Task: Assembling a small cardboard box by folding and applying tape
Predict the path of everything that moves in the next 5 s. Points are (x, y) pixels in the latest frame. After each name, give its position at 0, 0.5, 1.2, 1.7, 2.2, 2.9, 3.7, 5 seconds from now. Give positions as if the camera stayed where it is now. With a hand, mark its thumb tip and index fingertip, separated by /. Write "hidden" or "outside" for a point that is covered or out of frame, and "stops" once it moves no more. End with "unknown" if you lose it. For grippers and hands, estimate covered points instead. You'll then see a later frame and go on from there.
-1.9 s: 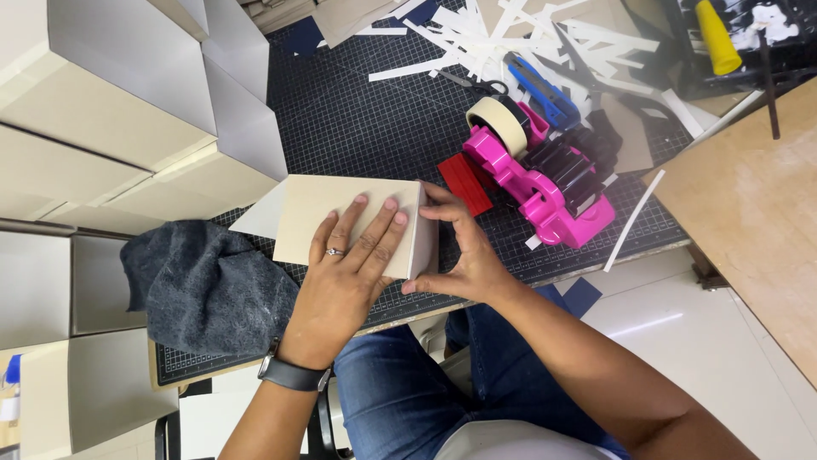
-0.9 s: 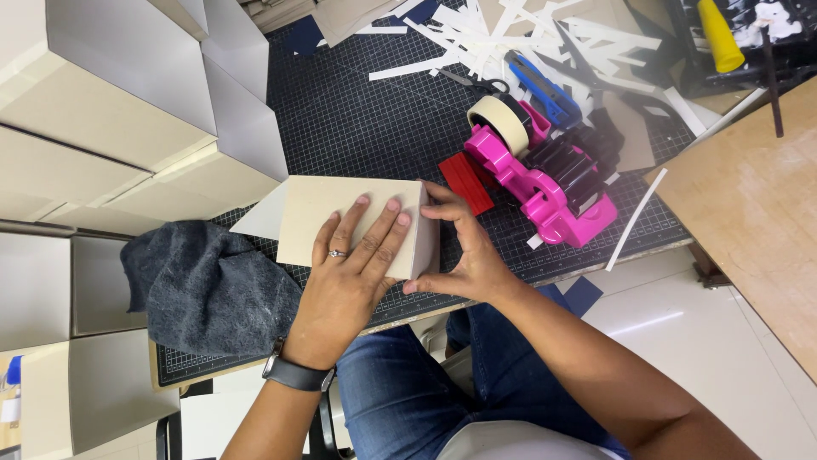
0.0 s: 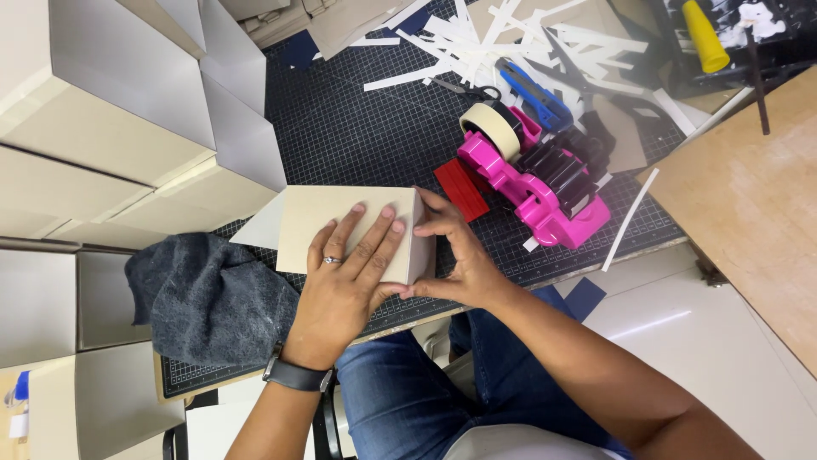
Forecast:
left hand: (411, 290)/(401, 226) (411, 291)/(401, 226) (410, 290)/(400, 226) (411, 292)/(402, 228) (412, 296)/(404, 225) (401, 280)/(408, 251) (397, 271)/(406, 259) (420, 283)/(410, 261)
right hand: (408, 293)/(419, 234) (407, 294)/(418, 235) (407, 295)/(418, 235) (408, 295)/(418, 235) (407, 293)/(418, 235) (406, 295)/(418, 234) (405, 295)/(419, 234) (412, 291)/(413, 252)

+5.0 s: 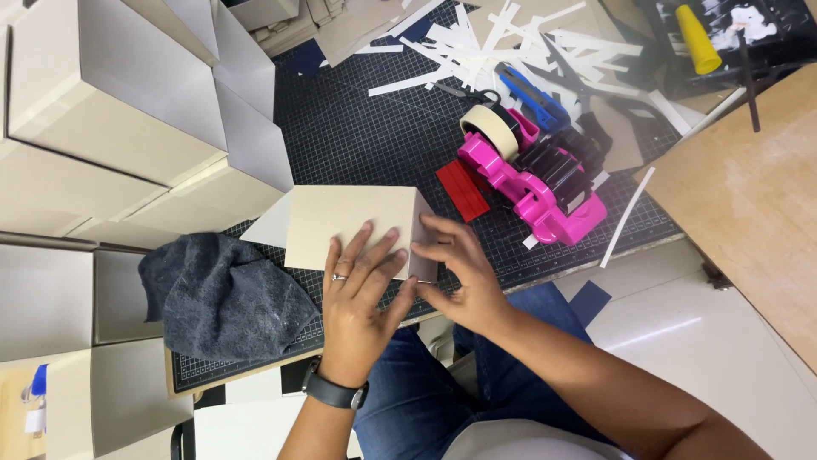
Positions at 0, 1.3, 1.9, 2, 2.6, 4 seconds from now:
right hand: (412, 285)/(413, 247) (412, 290)/(414, 265) (408, 277)/(410, 266) (408, 277)/(409, 267) (413, 292)/(408, 272) (550, 97)/(569, 117)

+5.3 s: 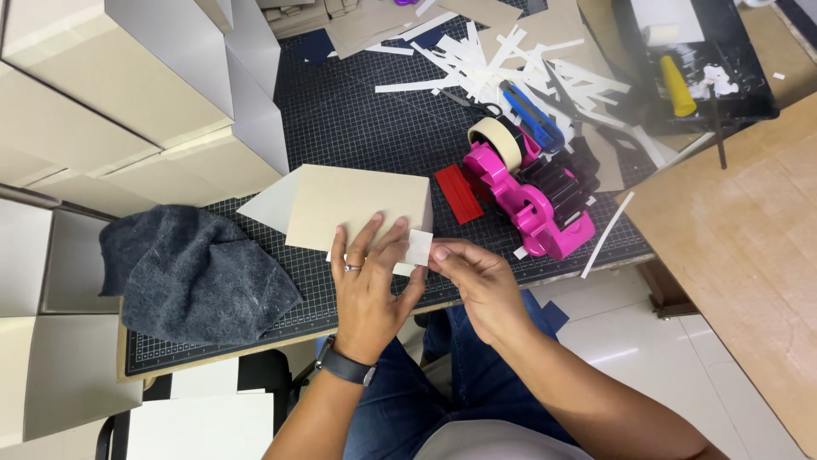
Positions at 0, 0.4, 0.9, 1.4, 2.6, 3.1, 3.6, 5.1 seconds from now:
left hand: (422, 262)/(408, 243) (422, 262)/(411, 252) (422, 264)/(417, 243) (407, 258)/(417, 229) (412, 262)/(417, 232) (411, 261)/(416, 231) (421, 270)/(417, 232) (399, 205)/(421, 181)
right hand: (436, 254)/(427, 248) (435, 254)/(426, 248) (434, 255)/(427, 250) (420, 250)/(421, 253) (428, 230)/(442, 234) (410, 267)/(434, 241) (459, 223)/(457, 242) (549, 141)/(563, 139)

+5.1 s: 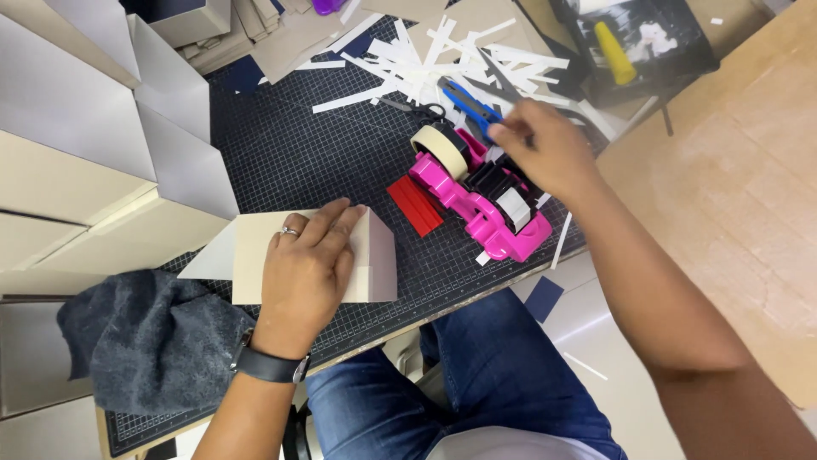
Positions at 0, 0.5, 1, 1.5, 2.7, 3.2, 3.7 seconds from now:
piece of masking tape: (514, 207) (513, 208) (377, 216) (370, 220) (367, 221) stops
left hand: (343, 238)/(362, 208) (345, 231)/(363, 210) (343, 218)/(358, 209) (353, 222)/(356, 213) (354, 234)/(351, 210) (369, 220)/(367, 216) (373, 224)/(363, 217)
right hand: (490, 137)/(506, 132) (520, 200)/(526, 196) (395, 216)/(387, 214) (387, 218)/(380, 218) (376, 221)/(374, 222) (373, 222)/(375, 227) (378, 208)/(391, 215)

